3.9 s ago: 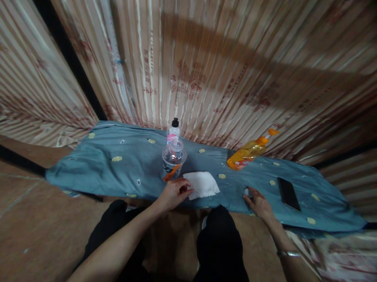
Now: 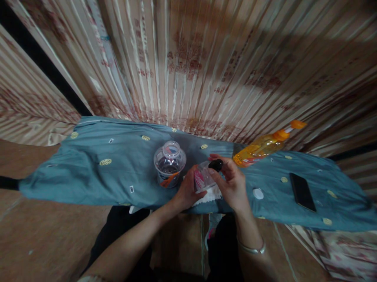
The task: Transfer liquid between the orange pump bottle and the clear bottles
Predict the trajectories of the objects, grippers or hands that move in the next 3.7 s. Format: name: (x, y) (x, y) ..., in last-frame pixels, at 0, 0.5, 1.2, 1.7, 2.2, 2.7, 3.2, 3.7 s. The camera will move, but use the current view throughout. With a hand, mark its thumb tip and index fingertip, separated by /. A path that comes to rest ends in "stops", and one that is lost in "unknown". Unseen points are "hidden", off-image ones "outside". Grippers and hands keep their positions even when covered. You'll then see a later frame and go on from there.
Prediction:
black bottle cap: (216, 165) (215, 165) (215, 165) (216, 165) (216, 164) (216, 166) (221, 164) (229, 163)
left hand: (208, 193)/(199, 167) (207, 192)/(198, 167) (207, 192)/(198, 166) (208, 192)/(198, 166) (205, 191)/(198, 166) (206, 191)/(197, 166) (206, 191)/(198, 165) (205, 185)/(201, 168)
right hand: (207, 169)/(211, 162) (208, 170)/(209, 159) (206, 170)/(215, 163) (207, 169)/(212, 161) (207, 168)/(211, 159) (204, 171)/(213, 156) (215, 169)/(213, 157) (222, 168)/(220, 156)

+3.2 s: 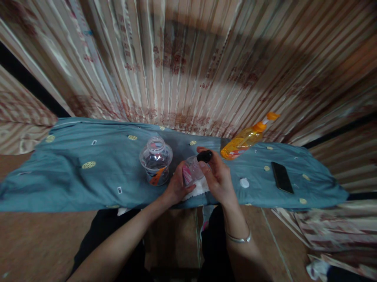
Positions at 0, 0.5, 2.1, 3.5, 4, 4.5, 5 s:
small clear bottle with pink label: (192, 170) (193, 169) (194, 170) (193, 165) (194, 163) stops
black bottle cap: (205, 157) (211, 155) (239, 173) stops
large clear bottle with orange-striped label: (156, 162) (156, 162) (156, 162) (158, 159) (161, 166) (159, 173) (153, 174)
left hand: (195, 186)/(186, 161) (194, 180)/(190, 164) (194, 179)/(192, 165) (162, 171)/(158, 163) (153, 179)/(149, 169) (148, 183)/(143, 172) (142, 199)/(134, 177)
right hand: (199, 162)/(198, 151) (205, 160)/(203, 149) (183, 184)/(202, 155) (184, 179)/(192, 173) (187, 177)/(194, 169) stops

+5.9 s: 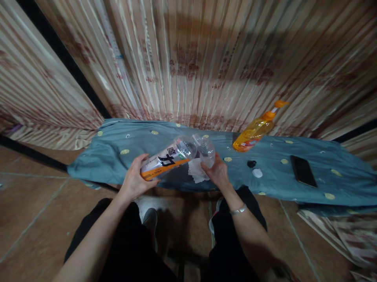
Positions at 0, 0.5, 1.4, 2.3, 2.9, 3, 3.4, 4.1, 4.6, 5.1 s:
small clear bottle with pink label: (206, 151) (209, 148) (210, 145) (209, 146) (209, 144) (209, 144) (211, 145) (214, 145) (210, 145) (210, 146)
large clear bottle with orange-striped label: (168, 158) (168, 154) (176, 156) (171, 156) (170, 154) (170, 155) (176, 156) (180, 158) (176, 154) (171, 152)
left hand: (158, 178)/(148, 156) (160, 175)/(144, 153) (157, 162)/(164, 160) (151, 162)/(158, 159) (150, 160)/(158, 154) (150, 160)/(158, 153) (157, 162)/(164, 158) (168, 173)/(170, 159) (169, 174)/(160, 155) (165, 173)/(153, 156)
right hand: (203, 163)/(209, 153) (202, 161)/(209, 154) (203, 161)/(210, 153) (207, 160)/(215, 149) (210, 159)/(218, 148) (210, 160)/(217, 148) (209, 159)/(218, 148) (208, 159)/(215, 149) stops

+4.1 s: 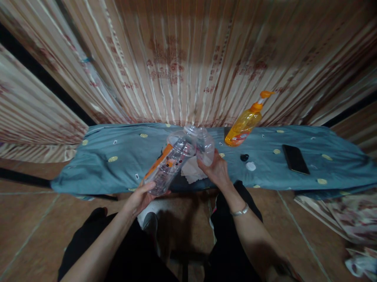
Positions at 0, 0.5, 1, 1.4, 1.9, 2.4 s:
large clear bottle with orange-striped label: (168, 164) (164, 160) (159, 159) (156, 160) (153, 159) (153, 158)
left hand: (156, 182)/(160, 165) (157, 183)/(149, 162) (154, 182)/(141, 164) (150, 183)/(132, 162) (147, 181)/(125, 158) (147, 178)/(126, 159)
right hand: (198, 160)/(206, 149) (197, 162)/(203, 152) (197, 161)/(206, 149) (195, 162)/(203, 150) (191, 164)/(198, 154) (191, 164)/(199, 154)

